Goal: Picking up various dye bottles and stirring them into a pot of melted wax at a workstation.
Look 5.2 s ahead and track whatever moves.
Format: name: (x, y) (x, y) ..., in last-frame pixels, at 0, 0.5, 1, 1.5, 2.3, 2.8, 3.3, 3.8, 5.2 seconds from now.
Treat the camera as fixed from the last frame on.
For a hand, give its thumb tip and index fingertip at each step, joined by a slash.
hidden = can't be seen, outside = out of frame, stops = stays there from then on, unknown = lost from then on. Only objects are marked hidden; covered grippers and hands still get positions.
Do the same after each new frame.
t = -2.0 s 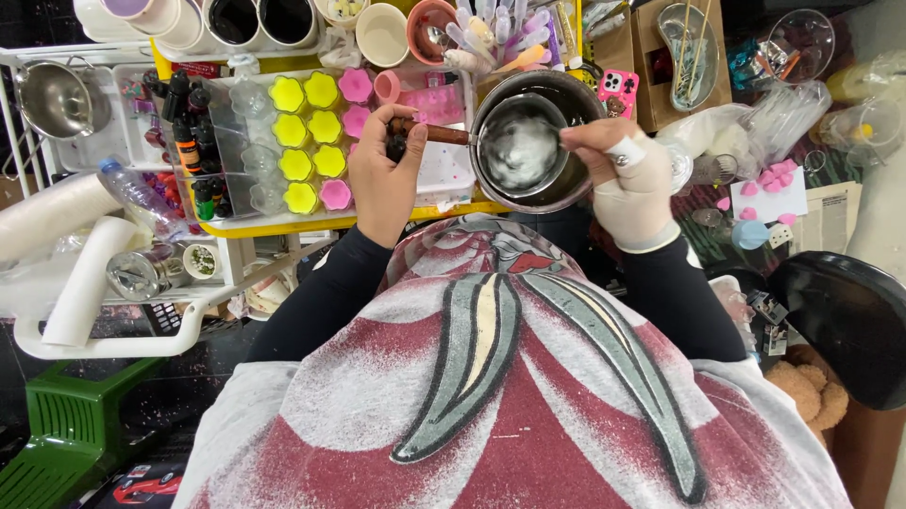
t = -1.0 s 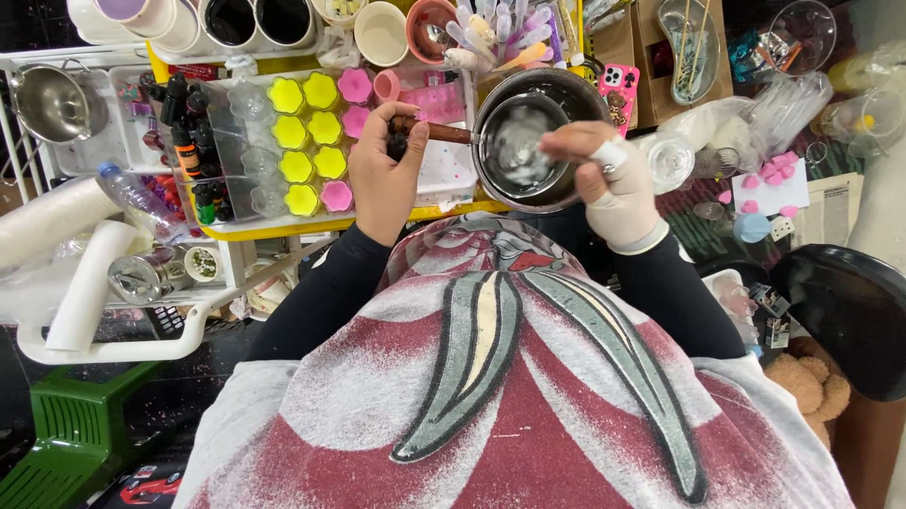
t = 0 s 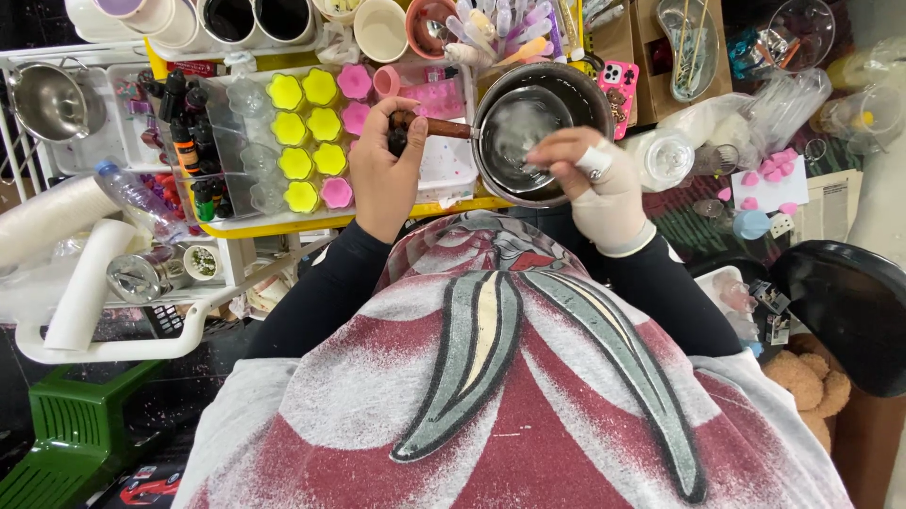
thin metal stirring rod: (546, 158) (546, 171) (558, 169) (559, 166) (572, 165) (573, 152) (571, 136) (565, 171) (586, 129)
left hand: (423, 120)/(413, 107) (421, 120)/(411, 105) (420, 119)/(409, 104) (421, 118)/(411, 105) (419, 116)/(411, 103) (419, 117)/(411, 103) (420, 116)/(412, 103) (420, 117)/(412, 104) (419, 117)/(406, 89)
right hand: (549, 164)/(538, 160) (551, 174)/(540, 167) (580, 170)/(560, 161) (568, 169)/(559, 165) (581, 171)/(570, 164) (591, 155)/(578, 149) (586, 154)/(578, 150) (574, 174)/(561, 169) (626, 126)/(612, 129)

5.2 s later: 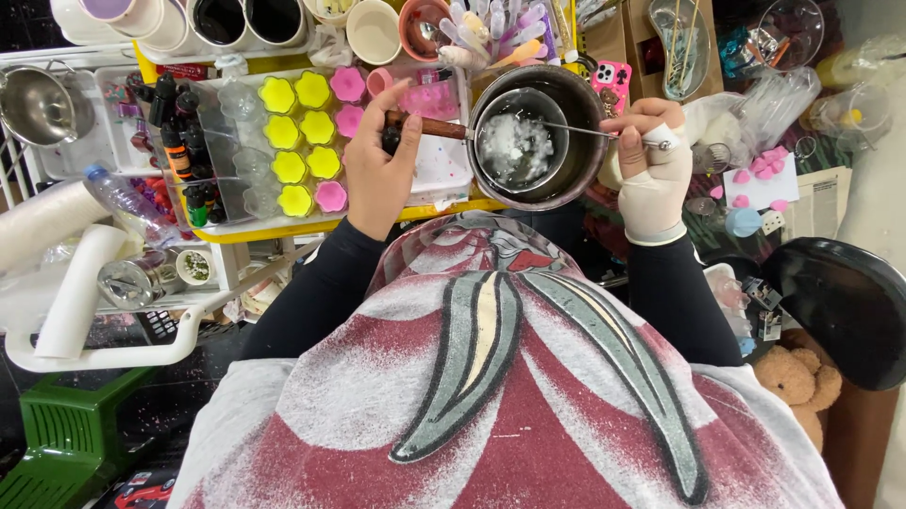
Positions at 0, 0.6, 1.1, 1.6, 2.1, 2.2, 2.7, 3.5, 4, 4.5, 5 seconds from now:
thin metal stirring rod: (583, 130) (577, 143) (564, 169) stops
small dark green dye bottle: (392, 137) hidden hidden hidden (407, 181) (421, 182) (503, 199) (492, 200) (504, 208) (507, 197) (588, 143)
black dye bottle cap: (395, 119) hidden hidden hidden (405, 157) (418, 157) (469, 183) (455, 201) (463, 208) (440, 194) (427, 177)
left hand: (416, 118)/(403, 89) (366, 151)/(380, 149) (386, 153)/(389, 156) (393, 154)/(399, 154) (395, 152)/(413, 151) (408, 155)/(426, 155) (458, 196)/(471, 170) (451, 197)/(442, 199) (468, 223)/(464, 192) (464, 214)/(449, 182) (429, 182)/(429, 164)
right hand: (622, 127)/(608, 130) (593, 141)/(607, 121) (567, 164)/(607, 113) (562, 215)/(611, 127) (594, 200)/(665, 130) (642, 183)/(696, 129) (557, 192)/(533, 176) (491, 218)/(498, 192) (511, 223)/(521, 196) (518, 219)/(533, 192) (597, 150)/(598, 124)

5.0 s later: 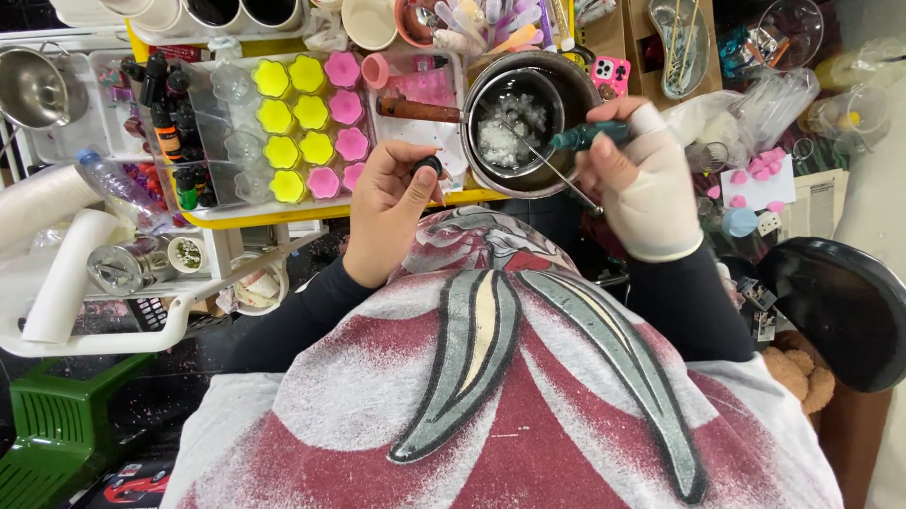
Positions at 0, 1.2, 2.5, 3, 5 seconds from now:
small dark green dye bottle: (590, 136) (539, 121) (545, 120) (543, 119) (583, 99)
right hand: (600, 143)/(601, 117) (522, 137)/(538, 107) (524, 138)/(546, 110) (520, 136)/(543, 107) (560, 108)/(589, 93)

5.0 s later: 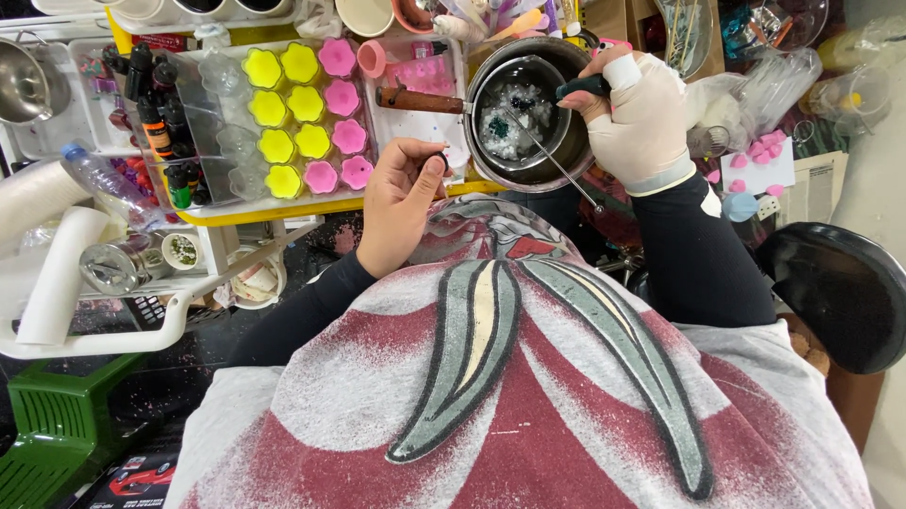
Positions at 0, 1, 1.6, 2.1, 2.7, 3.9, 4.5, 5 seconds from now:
small dark green dye bottle: (585, 88) (600, 97) (552, 147) (579, 106) (574, 104) (520, 158) (515, 184) (496, 170)
black dye bottle cap: (436, 161) (498, 134) (499, 145) (441, 139) (446, 143) (469, 157) (480, 182) (457, 168)
left hand: (436, 163)/(440, 151) (507, 150)/(496, 121) (500, 158)/(496, 129) (445, 144)/(439, 129) (452, 148)/(445, 132) (469, 168)/(473, 143) (483, 193)/(481, 165) (459, 182)/(454, 155)
right hand: (561, 98)/(591, 82) (629, 94)/(615, 79) (555, 157)/(567, 133) (562, 110)/(575, 91) (550, 109)/(568, 93) (521, 170)/(527, 148) (541, 198)/(522, 179) (520, 171)/(509, 156)

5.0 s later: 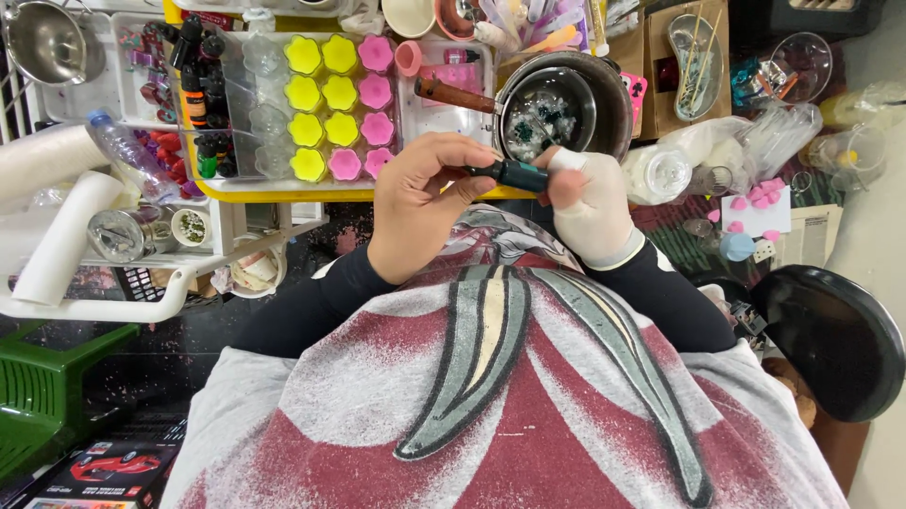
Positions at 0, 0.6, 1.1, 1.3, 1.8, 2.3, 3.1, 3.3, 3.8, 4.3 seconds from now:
small steel melting pot with wooden handle: (546, 116) (546, 116) (546, 116) (546, 116) (546, 116) (546, 116) (546, 116) (554, 127) (551, 135) (549, 134)
thin metal stirring rod: (552, 141) (552, 141) hidden hidden hidden (548, 157) (575, 167) (584, 164) (601, 146) (563, 185)
small dark green dye bottle: (524, 175) (514, 181) (510, 184) (468, 170) (213, 143) hidden hidden hidden hidden hidden
black dye bottle cap: (486, 170) (482, 175) (483, 177) (443, 158) hidden hidden hidden hidden hidden hidden
left hand: (486, 183)/(485, 157) (485, 188)/(486, 164) (490, 187)/(492, 168) (446, 172)/(454, 141) (216, 151)/(205, 118) (244, 143)/(203, 101) (466, 135)/(473, 91) (471, 140)/(476, 107) (474, 149)/(475, 126) (468, 144)/(475, 122)
right hand: (550, 178)/(535, 164) (538, 177)/(528, 180) (527, 165)/(514, 175) (531, 175)/(502, 168) (514, 188)/(500, 182) (573, 175)/(556, 169) (594, 212)/(611, 186) (588, 189)/(591, 177) (612, 155)/(610, 153) (567, 189)/(558, 188)

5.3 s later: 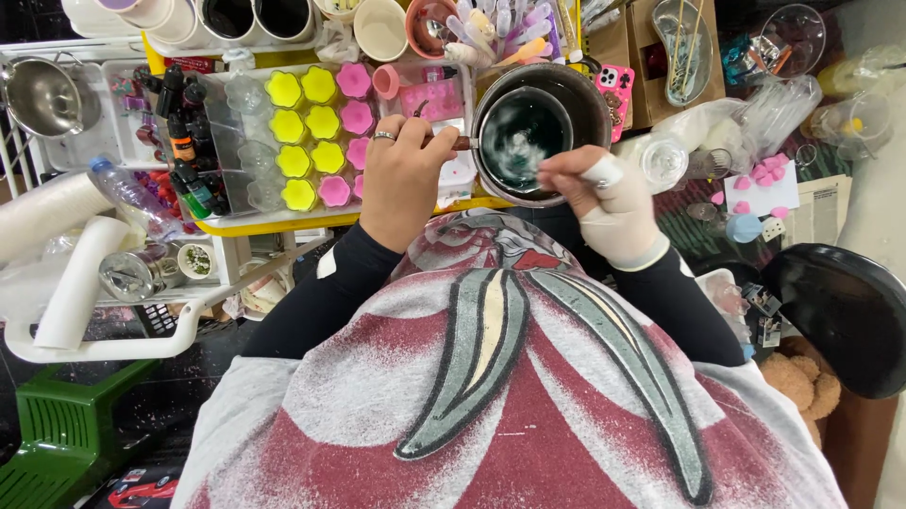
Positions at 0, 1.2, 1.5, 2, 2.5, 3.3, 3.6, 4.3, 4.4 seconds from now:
thin metal stirring rod: (556, 174) (558, 149) (573, 169) (584, 160) (585, 154) (551, 176) (573, 151) (579, 150) (585, 162)
right hand: (562, 169)/(553, 163) (561, 156)/(555, 147) (575, 171)/(567, 158) (586, 164)/(580, 143) (592, 157)/(583, 145) (557, 174)/(546, 169) (585, 159)/(573, 153) (597, 159)/(585, 152) (607, 163)/(596, 155)

